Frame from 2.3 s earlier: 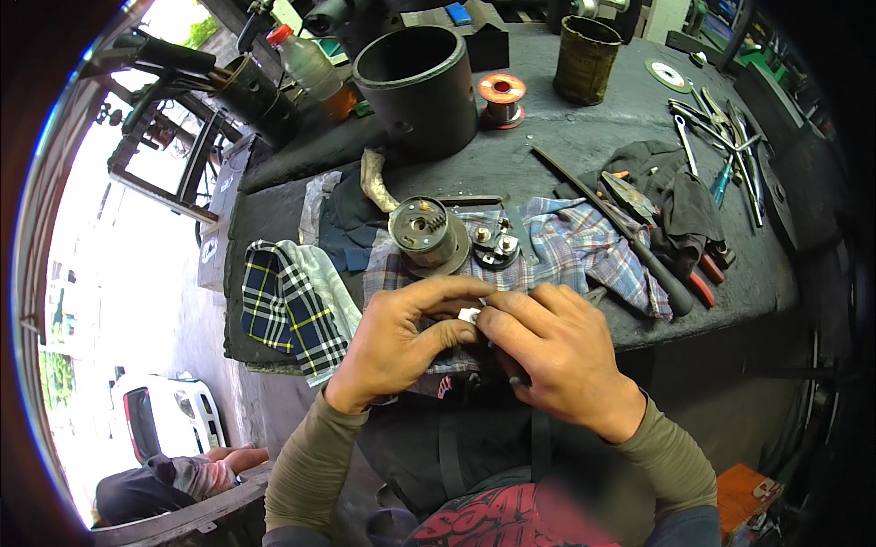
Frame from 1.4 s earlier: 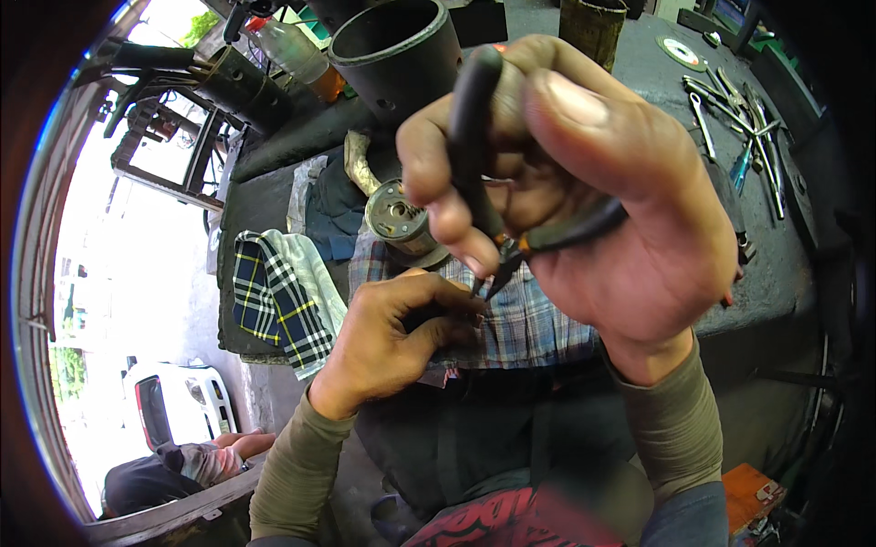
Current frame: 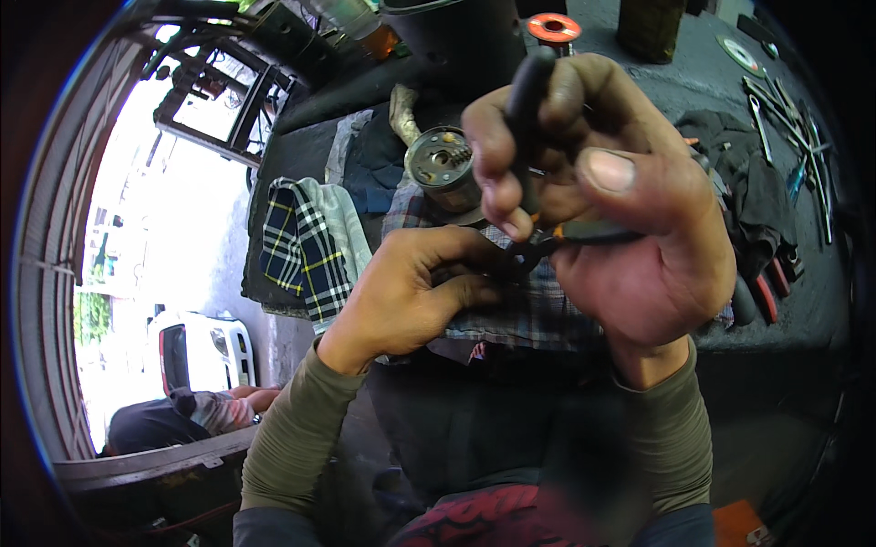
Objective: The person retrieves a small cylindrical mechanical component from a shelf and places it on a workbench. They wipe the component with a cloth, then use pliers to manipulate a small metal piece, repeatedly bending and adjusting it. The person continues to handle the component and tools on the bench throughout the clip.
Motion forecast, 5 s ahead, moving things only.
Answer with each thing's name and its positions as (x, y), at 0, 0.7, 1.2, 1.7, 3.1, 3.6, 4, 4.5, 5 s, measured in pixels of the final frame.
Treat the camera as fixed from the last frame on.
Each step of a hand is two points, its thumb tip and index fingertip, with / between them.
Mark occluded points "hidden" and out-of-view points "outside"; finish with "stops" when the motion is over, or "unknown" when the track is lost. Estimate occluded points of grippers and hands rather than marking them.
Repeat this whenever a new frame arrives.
needle-nose pliers with black and orange handles: (538, 242) (518, 235) (517, 226) (483, 232) (464, 251) (444, 254) (447, 258) (531, 273) (675, 261)
small metal plunger with copper contact plate: (494, 278) (523, 274) (521, 285) (520, 291) (529, 291) (529, 294) (528, 288) (527, 281) (521, 277)
left hand: (484, 289)/(505, 269) (491, 280)/(518, 258) (491, 288)/(515, 270) (495, 295)/(514, 259) (471, 293)/(529, 260) (470, 295)/(526, 266) (474, 291)/(522, 265) (517, 292)/(533, 262) (527, 296)/(525, 260)
right hand: (633, 152)/(541, 106) (625, 127)/(577, 113) (657, 122)/(547, 87) (622, 153)/(520, 109) (535, 129)/(444, 73) (460, 151)/(417, 94) (499, 135)/(473, 101) (718, 244)/(608, 91) (693, 255)/(738, 242)

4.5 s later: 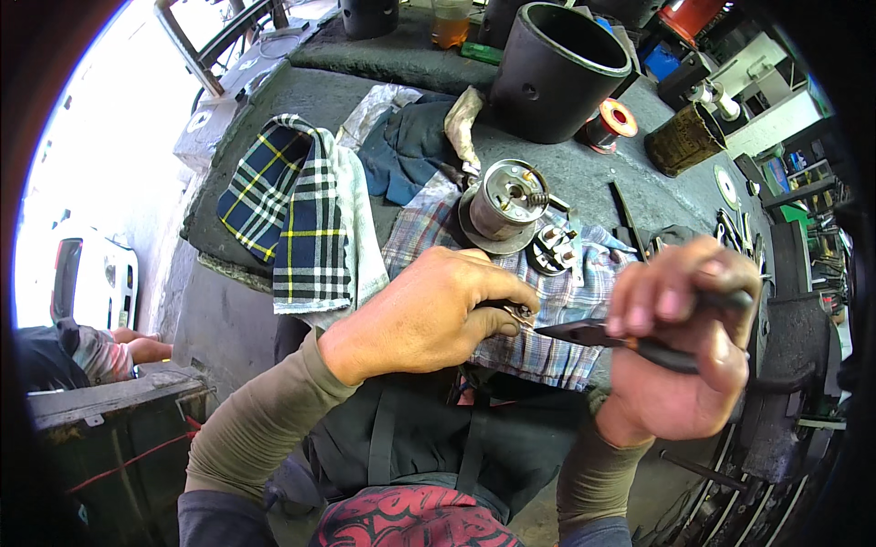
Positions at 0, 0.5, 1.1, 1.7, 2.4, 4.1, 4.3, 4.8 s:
needle-nose pliers with black and orange handles: (616, 335) (642, 333) (630, 353) (637, 354) (625, 364) (559, 346) (554, 348) (546, 350)
small metal plunger with copper contact plate: (519, 316) (516, 312) (508, 316) (512, 314) (512, 317) (502, 313) (499, 310) (492, 311)
left hand: (506, 323)/(530, 302) (513, 328)/(526, 299) (508, 330)/(517, 301) (512, 334)/(518, 304) (515, 348)/(520, 305) (503, 329)/(515, 297) (500, 327)/(509, 295) (490, 328)/(503, 294)
right hand: (729, 353)/(715, 264) (657, 333)/(688, 332) (628, 407)/(659, 393) (630, 400)/(659, 408) (625, 395)/(645, 391) (576, 379)/(593, 359) (574, 377)/(591, 357) (571, 384)/(587, 362)

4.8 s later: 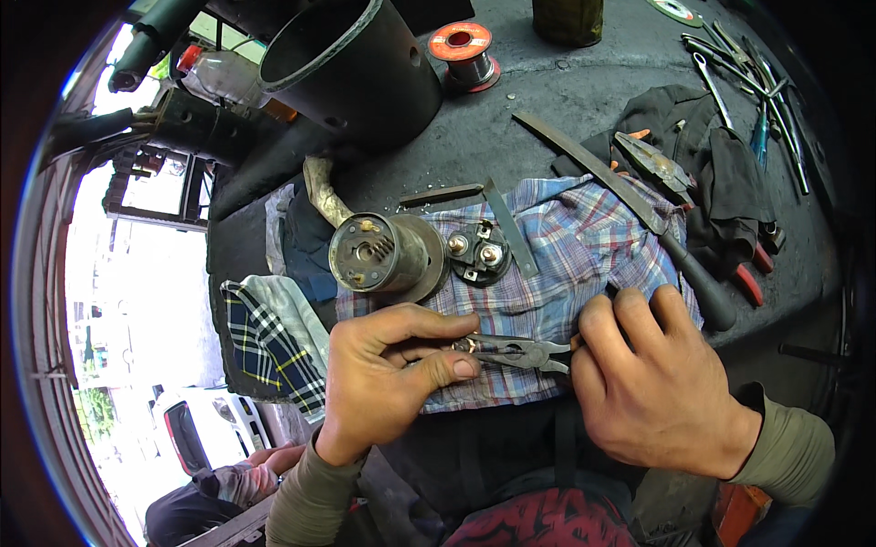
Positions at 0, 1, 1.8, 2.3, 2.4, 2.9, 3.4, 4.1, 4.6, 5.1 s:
needle-nose pliers with black and orange handles: (545, 356) (546, 351) (546, 348) (614, 335) (624, 339) (587, 288) (594, 314) (534, 338) (505, 342) (521, 334)
small metal plunger with copper contact plate: (463, 346) (463, 341) (466, 340) (464, 337) (462, 337) (477, 322) (482, 328) (496, 340) stops
left hand: (468, 365)/(468, 321) (472, 362)/(465, 312) (472, 360)/(470, 313) (474, 367)/(467, 305) (468, 363)/(463, 304) (483, 350)/(474, 300) (489, 353)/(479, 304) (504, 362)/(490, 319) stops
right hand: (591, 380)/(604, 344) (586, 363)/(606, 337) (593, 367)/(606, 339) (650, 369)/(670, 357) (652, 383)/(677, 356) (583, 270)/(588, 127) (755, 146)/(647, 166) (657, 479)/(525, 252) outside/(408, 294) (504, 469)/(483, 278)

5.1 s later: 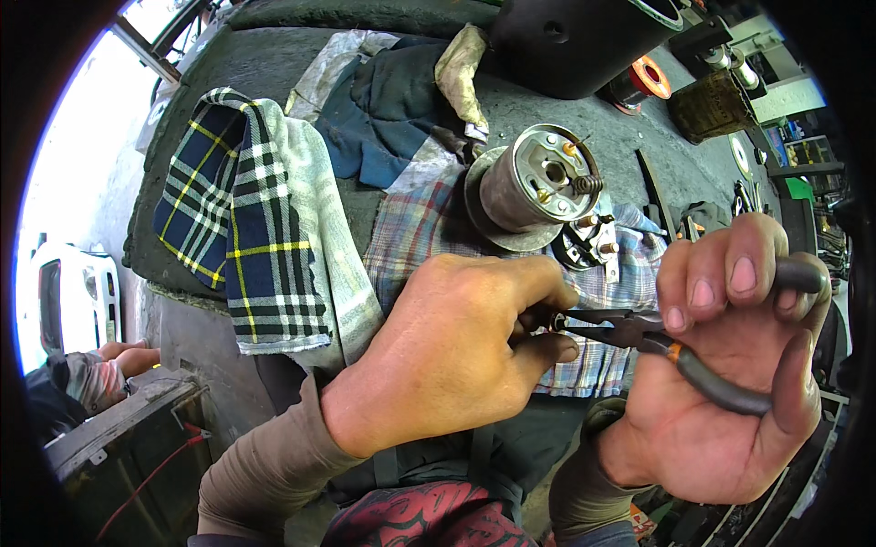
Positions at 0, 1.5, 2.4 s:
needle-nose pliers with black and orange handles: (649, 334) (705, 296) (705, 296)
small metal plunger with copper contact plate: (557, 321) (546, 486) (514, 489)
left hand: (555, 348)/(560, 301) (532, 512)/(559, 463) (505, 517)/(512, 455)
right hand: (813, 386)/(785, 306) (547, 501)/(569, 459) (513, 502)/(534, 471)

